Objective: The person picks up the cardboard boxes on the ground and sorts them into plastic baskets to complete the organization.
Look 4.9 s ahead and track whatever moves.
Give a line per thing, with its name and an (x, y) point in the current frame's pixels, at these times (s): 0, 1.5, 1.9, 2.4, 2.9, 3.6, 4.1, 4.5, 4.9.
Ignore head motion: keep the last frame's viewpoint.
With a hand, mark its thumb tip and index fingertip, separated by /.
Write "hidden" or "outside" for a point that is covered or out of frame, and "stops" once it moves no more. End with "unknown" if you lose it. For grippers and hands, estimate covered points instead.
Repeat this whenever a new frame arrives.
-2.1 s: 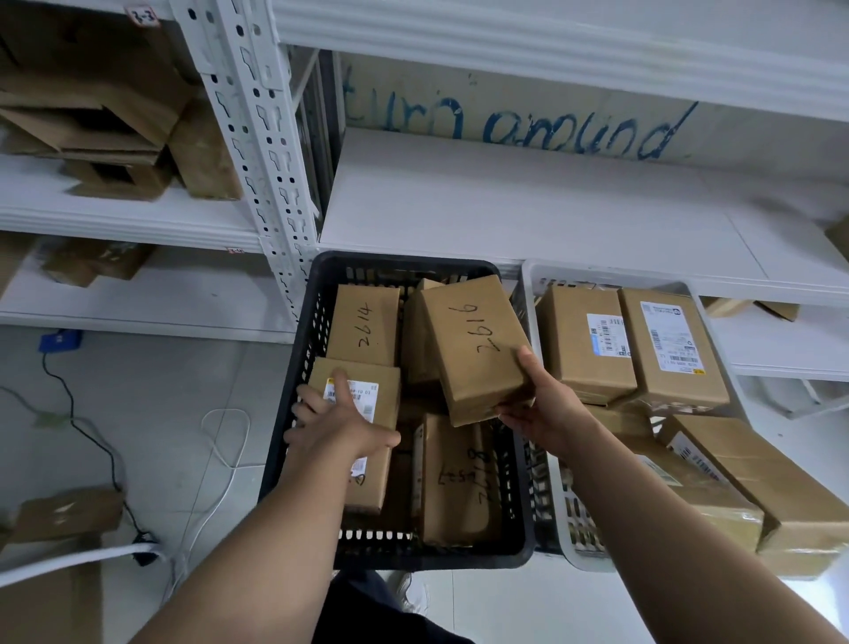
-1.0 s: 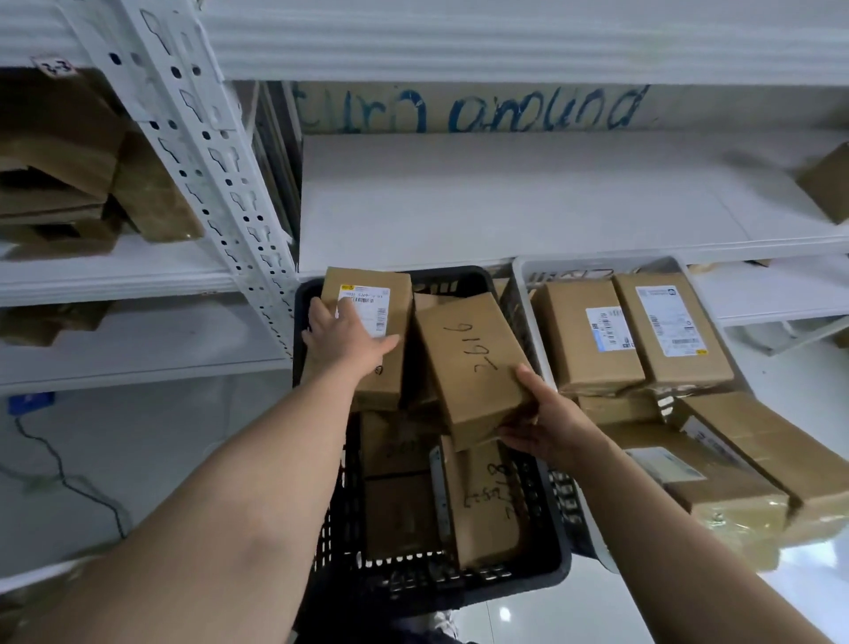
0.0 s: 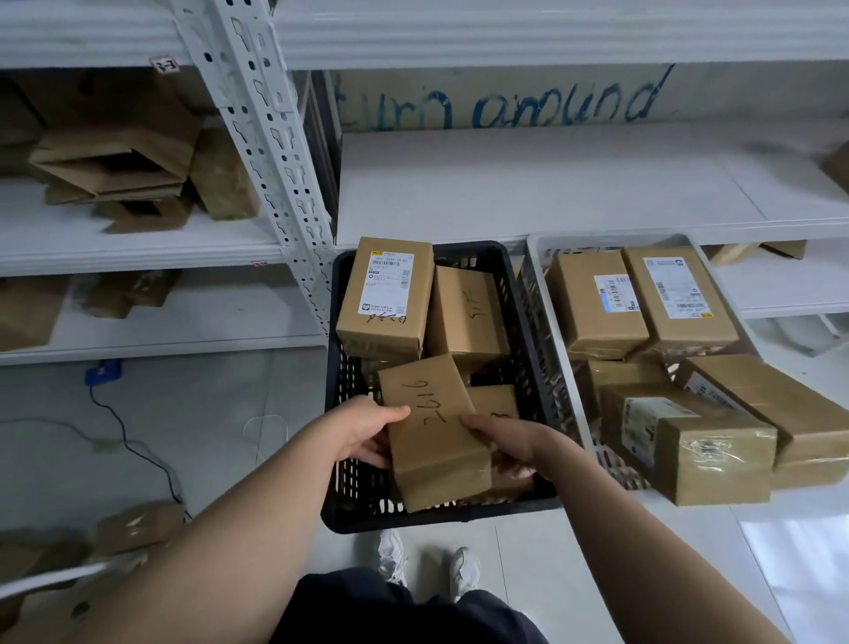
cardboard box marked 2616: (434, 430) (390, 437) (394, 450) (400, 460) (386, 471) (383, 460) stops
cardboard box with white-yellow label and handwriting: (386, 295) (386, 295) (386, 295) (386, 295) (386, 295) (387, 294) (393, 291) (422, 324) (432, 367)
cardboard box marked 2618: (499, 432) (499, 432) (499, 432) (482, 437) (458, 447) (460, 455) stops
left hand: (411, 413)/(406, 425) (367, 446)/(369, 386) (361, 444)/(363, 398) (399, 453)/(400, 386) (406, 445)/(410, 379) (382, 307)/(370, 339) (380, 303)/(368, 331) (372, 307)/(384, 320) (381, 349)/(397, 362)
right hand: (460, 413)/(474, 453) (435, 452)/(414, 447) (444, 452)/(421, 446) (503, 442)/(476, 412) (479, 435)/(480, 420) (462, 368)/(461, 357) (485, 370)/(470, 361) (497, 297)/(475, 322) (484, 348)/(470, 368)

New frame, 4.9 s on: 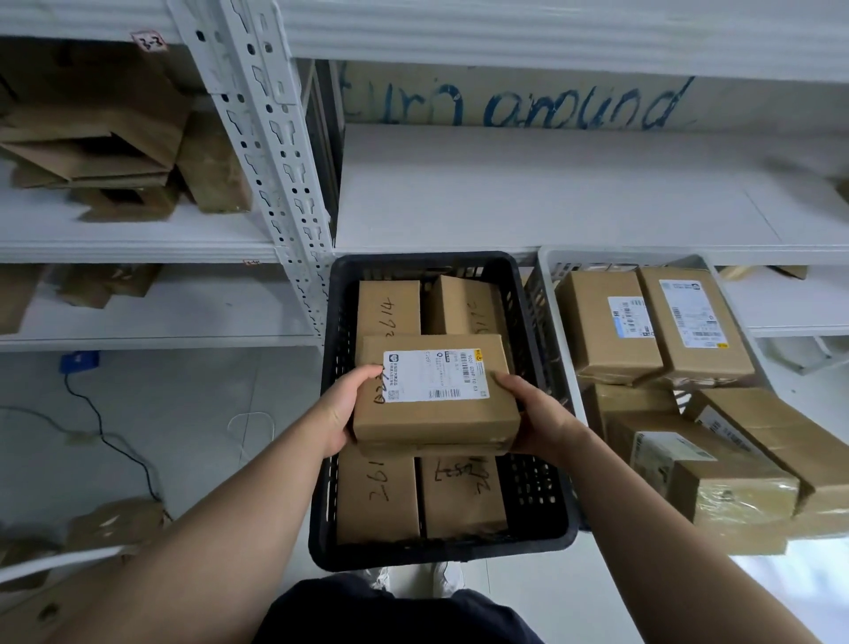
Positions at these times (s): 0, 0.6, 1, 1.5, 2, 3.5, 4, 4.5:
cardboard box with white-yellow label and handwriting: (435, 388) (393, 288) (384, 276) (373, 273) (364, 268) (356, 279) (368, 263) (372, 255)
cardboard box marked 2615: (467, 308) (480, 317) (477, 303) (471, 306) (466, 309) (429, 477) (422, 497) (422, 497)
left hand: (383, 369)/(399, 383) (357, 290)/(362, 310) (348, 283)/(362, 298) (334, 277)/(349, 292) (323, 274)/(334, 293) (301, 290)/(327, 304) (319, 276)/(331, 287) (337, 266)/(339, 281)
right hand: (494, 374)/(477, 392) (489, 367)/(483, 375) (476, 344)/(462, 354) (463, 334)/(453, 359) (453, 328)/(451, 352) (478, 493)/(469, 464) (471, 356)/(466, 356) (453, 364)/(442, 359)

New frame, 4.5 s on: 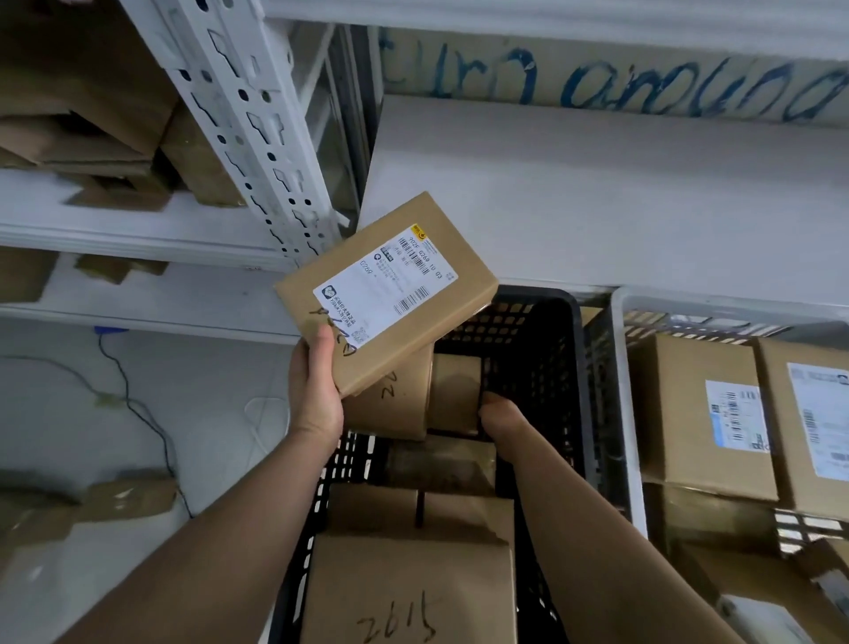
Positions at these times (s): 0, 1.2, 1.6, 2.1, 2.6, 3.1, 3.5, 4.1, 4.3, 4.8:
cardboard box with white-yellow label and handwriting: (386, 291) (393, 291) (393, 291) (323, 279) (319, 279) (470, 335) (534, 426) (495, 393) stops
cardboard box marked 2614: (394, 398) (394, 398) (394, 398) (390, 382) (385, 389) (372, 372) (385, 370) stops
left hand: (329, 323)/(340, 324) (325, 324)/(343, 331) (323, 324)/(345, 329) (283, 321)/(319, 320) (287, 318)/(323, 315) (431, 344)/(395, 334) (406, 410)/(398, 378) (392, 409)/(385, 354) (405, 413)/(387, 355) (399, 413)/(386, 357)
right hand: (479, 417)/(467, 404) (464, 441)/(463, 415) (471, 435)/(463, 424) (387, 389)/(422, 368) (403, 371)/(397, 379) (479, 338)/(518, 324) (501, 412)/(609, 367) (473, 404)/(544, 357) (469, 407)/(536, 359) (471, 415)/(531, 370)

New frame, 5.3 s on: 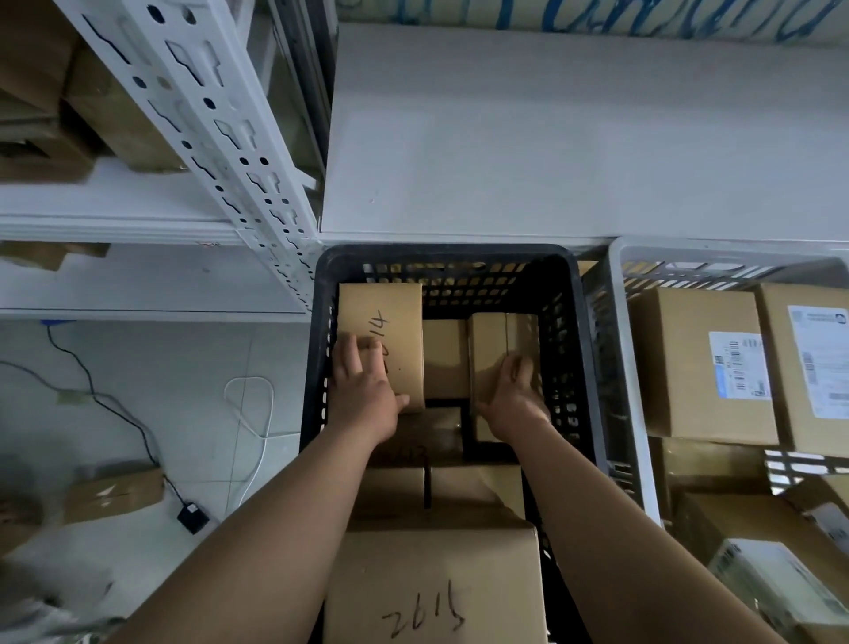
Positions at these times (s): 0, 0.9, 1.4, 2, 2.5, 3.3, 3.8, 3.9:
cardboard box marked 2614: (381, 344) (409, 356) (411, 347) (403, 355) (412, 338) (406, 318) (400, 324) (400, 324)
left hand: (404, 389)/(373, 334) (403, 370)/(352, 340) (383, 376)/(354, 356) (383, 382)/(370, 388) (372, 354)/(335, 335) (365, 332)/(361, 309) (386, 457)/(357, 441) (388, 506)/(336, 467)
right hand: (478, 404)/(517, 350) (456, 351)/(462, 350) (449, 365)/(499, 309) (446, 317)/(449, 292) (470, 316)/(479, 325) (460, 345)/(475, 349) (480, 472)/(503, 464) (489, 516)/(513, 511)

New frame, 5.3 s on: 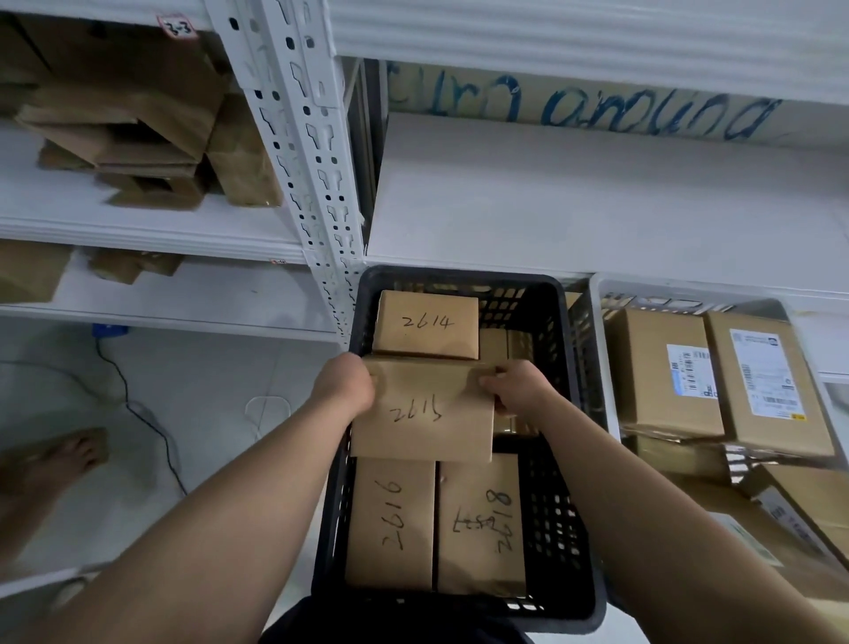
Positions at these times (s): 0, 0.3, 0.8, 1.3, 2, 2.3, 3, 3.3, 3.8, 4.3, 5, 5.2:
taped cardboard box with greenish label: (756, 544) (756, 544) (756, 544) (756, 544) (756, 544) (756, 544) (756, 544) (730, 566) (710, 545) (703, 504) (676, 504) (689, 507)
cardboard box with narrow side label: (803, 511) (803, 511) (803, 511) (803, 511) (803, 511) (803, 511) (803, 511) (803, 511) (803, 511) (803, 511) (803, 511) (775, 537)
left hand: (364, 377)/(357, 383) (363, 368)/(360, 361) (375, 390)/(378, 392) (389, 374)/(389, 369) (474, 369)/(475, 356) (593, 412)/(583, 388) (810, 510)/(812, 535) (764, 530)/(712, 514) (755, 544)/(719, 533) (723, 530)/(718, 489) (771, 581)/(681, 492) (792, 603)/(687, 501)
right hand: (482, 379)/(486, 386) (482, 371)/(485, 369) (487, 388)/(488, 368) (495, 381)/(507, 361) (574, 409)/(581, 386) (698, 458)/(693, 427) outside (844, 540)/(832, 546) (841, 553)/(813, 541) (817, 537)/(808, 537) (780, 494)/(769, 511) (810, 525)/(779, 493)

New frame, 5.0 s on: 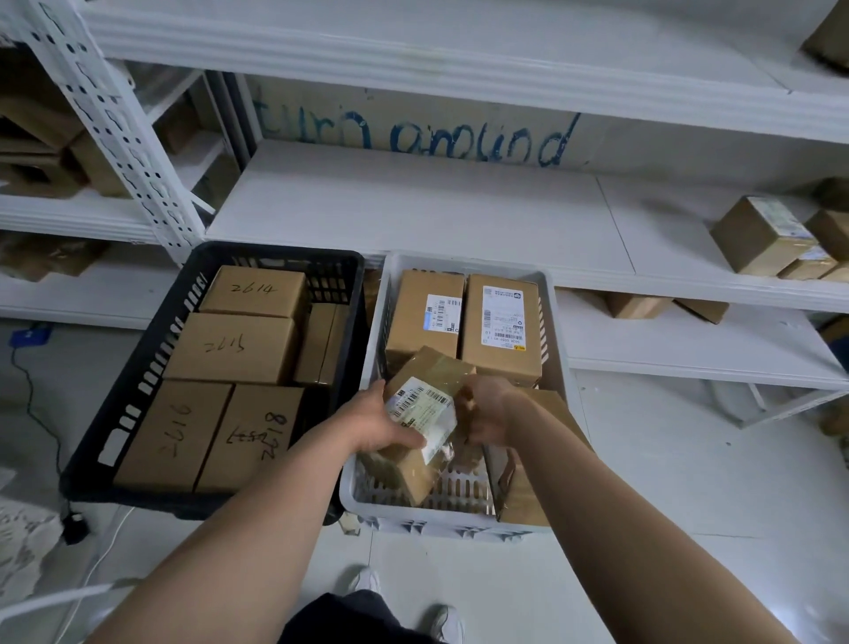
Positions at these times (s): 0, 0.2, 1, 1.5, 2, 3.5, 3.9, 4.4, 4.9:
taped cardboard box with greenish label: (419, 421) (422, 419) (430, 402) (447, 423) (451, 443) (429, 478) stops
cardboard box with narrow side label: (527, 465) (526, 463) (563, 407) (520, 311) (510, 314) (518, 312) stops
small glossy taped cardboard box: (439, 398) (439, 398) (439, 398) (439, 398) (439, 398) (439, 398) (439, 398) (448, 413) (448, 423)
left hand: (427, 445)/(398, 396) (423, 450)/(397, 400) (428, 428)/(399, 355) (420, 449)/(436, 365) (419, 468)/(443, 386) (389, 441)/(384, 448) unknown
right hand: (459, 386)/(449, 400) (469, 405)/(468, 391) (538, 385)/(563, 386) (508, 324)/(555, 282) (522, 312)/(536, 313) (480, 463)/(485, 476) (488, 483)/(481, 485) (494, 435)/(488, 441) (485, 408)/(485, 419)

